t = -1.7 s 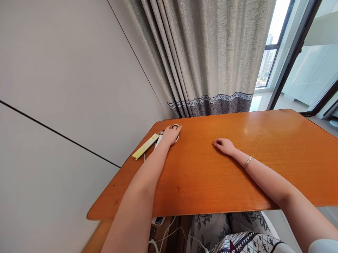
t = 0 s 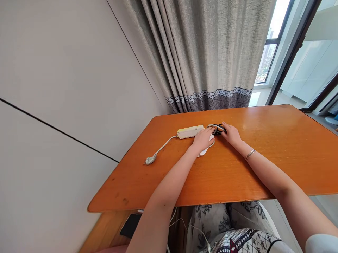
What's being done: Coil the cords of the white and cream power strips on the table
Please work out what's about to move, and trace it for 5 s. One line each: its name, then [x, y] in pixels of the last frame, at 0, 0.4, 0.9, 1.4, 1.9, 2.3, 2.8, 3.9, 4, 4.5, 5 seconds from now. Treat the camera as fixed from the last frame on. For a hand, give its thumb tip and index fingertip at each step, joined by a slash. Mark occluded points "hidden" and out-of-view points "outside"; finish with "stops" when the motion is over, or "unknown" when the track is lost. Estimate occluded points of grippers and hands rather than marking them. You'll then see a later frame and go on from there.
cream power strip with black cord: [190, 131] [191, 132] [191, 133] [202, 132] [201, 132] [201, 132] [203, 133] [216, 135] [214, 139] [204, 134] [169, 122]
white power strip with blue sockets and white cord: [205, 148] [204, 148] [202, 150] [177, 144] [168, 142] [168, 141] [171, 141] [174, 140] stops
left hand: [214, 138]/[215, 128] [213, 139]/[214, 131] [212, 141]/[214, 135] [201, 137]/[203, 133] [183, 128]/[186, 127] [185, 130]/[186, 128] [194, 129]/[191, 133] [220, 126]/[220, 127] [219, 126]/[217, 132] [194, 113]/[191, 125] unknown
right hand: [223, 132]/[220, 123] [220, 132]/[218, 131] [222, 126]/[224, 128] [235, 116]/[236, 123] [236, 118]/[235, 126] [235, 122]/[237, 118] [221, 135]/[224, 134] [218, 123]/[219, 118] [218, 125]/[217, 120] [230, 118]/[229, 121] [249, 108]/[247, 109]

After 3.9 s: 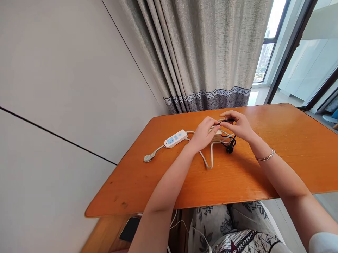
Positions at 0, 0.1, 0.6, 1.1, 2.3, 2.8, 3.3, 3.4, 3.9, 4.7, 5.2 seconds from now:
cream power strip with black cord: [217, 135] [214, 139] [204, 135] [168, 122] [166, 124] [163, 124] [165, 125] [166, 125] [174, 128] [202, 147] [202, 147]
left hand: [221, 126]/[220, 127] [220, 126]/[217, 132] [194, 113]/[191, 125] unknown
right hand: [218, 123]/[219, 118] [218, 125]/[217, 120] [230, 118]/[229, 121] [249, 107]/[247, 108] [223, 137]/[224, 133] [242, 114]/[243, 116] [243, 117]/[240, 116] [238, 120]/[236, 118] [236, 128]/[236, 123] [221, 129]/[216, 113] [206, 123]/[207, 128]

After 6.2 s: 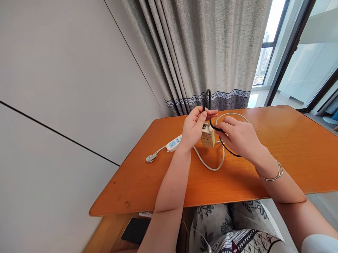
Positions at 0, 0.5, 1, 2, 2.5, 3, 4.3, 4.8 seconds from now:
cream power strip with black cord: [208, 136] [211, 161] [208, 170] [201, 166] [189, 158] [199, 145] [207, 176] [209, 175]
left hand: [209, 112]/[209, 115] [222, 122]/[223, 130] [212, 120]/[214, 133] [178, 103]/[195, 119] [143, 102]/[164, 123] [183, 111]/[192, 123] [211, 110]/[210, 134] [192, 109]/[200, 129]
right hand: [216, 129]/[216, 132] [223, 127]/[222, 118] [226, 121]/[223, 116] [217, 126]/[212, 114] [220, 121]/[213, 112] [213, 147]/[205, 135] [226, 121]/[217, 121] [230, 110]/[219, 123]

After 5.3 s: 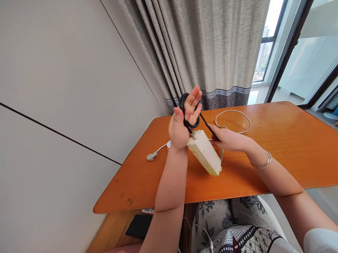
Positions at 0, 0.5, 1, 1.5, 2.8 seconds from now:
cream power strip with black cord: [205, 153] [208, 144] [213, 166] [219, 170] [230, 116]
left hand: [174, 104]/[190, 120] [202, 117]/[208, 112] [218, 122]/[220, 137] [230, 132]/[226, 133] [200, 100]/[200, 116]
right hand: [212, 142]/[206, 132] [222, 130]/[211, 129] [219, 136]/[213, 114] [217, 127]/[225, 84] [220, 122]/[213, 113]

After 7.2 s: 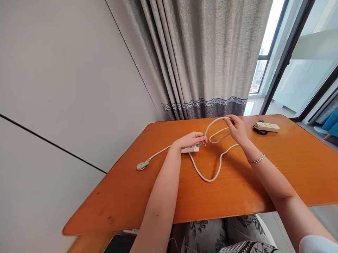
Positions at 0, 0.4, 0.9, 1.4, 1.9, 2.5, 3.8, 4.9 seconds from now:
white power strip with blue sockets and white cord: [190, 148] [194, 138] [199, 135] [199, 144] [200, 156] [213, 167] [206, 149] [203, 150]
left hand: [207, 138]/[205, 141] [183, 110]/[187, 117] [201, 119]/[204, 119] [215, 128]/[217, 128] [214, 128]/[215, 136] [209, 120]/[204, 137] [168, 107]/[184, 120] [200, 124]/[205, 133]
right hand: [225, 118]/[223, 119] [217, 131]/[213, 126] [209, 144]/[207, 142] [209, 154]/[209, 151] [221, 128]/[217, 123] [226, 120]/[218, 129] [206, 142]/[202, 125] [218, 146]/[211, 143]

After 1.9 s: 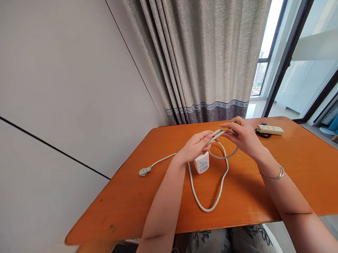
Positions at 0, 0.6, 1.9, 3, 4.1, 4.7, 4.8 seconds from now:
white power strip with blue sockets and white cord: [202, 162] [215, 174] [208, 154] [205, 155] [209, 177] [203, 173] [202, 170]
left hand: [216, 134]/[217, 142] [210, 125]/[206, 142] [169, 114]/[186, 127] [201, 131]/[206, 139] [225, 142]/[221, 154] [205, 135]/[200, 146] [202, 133]/[197, 144]
right hand: [223, 133]/[219, 128] [227, 125]/[220, 134] [208, 147]/[203, 130] [220, 151]/[213, 148] [224, 152]/[219, 138] [253, 158]/[240, 155] [259, 157]/[238, 153]

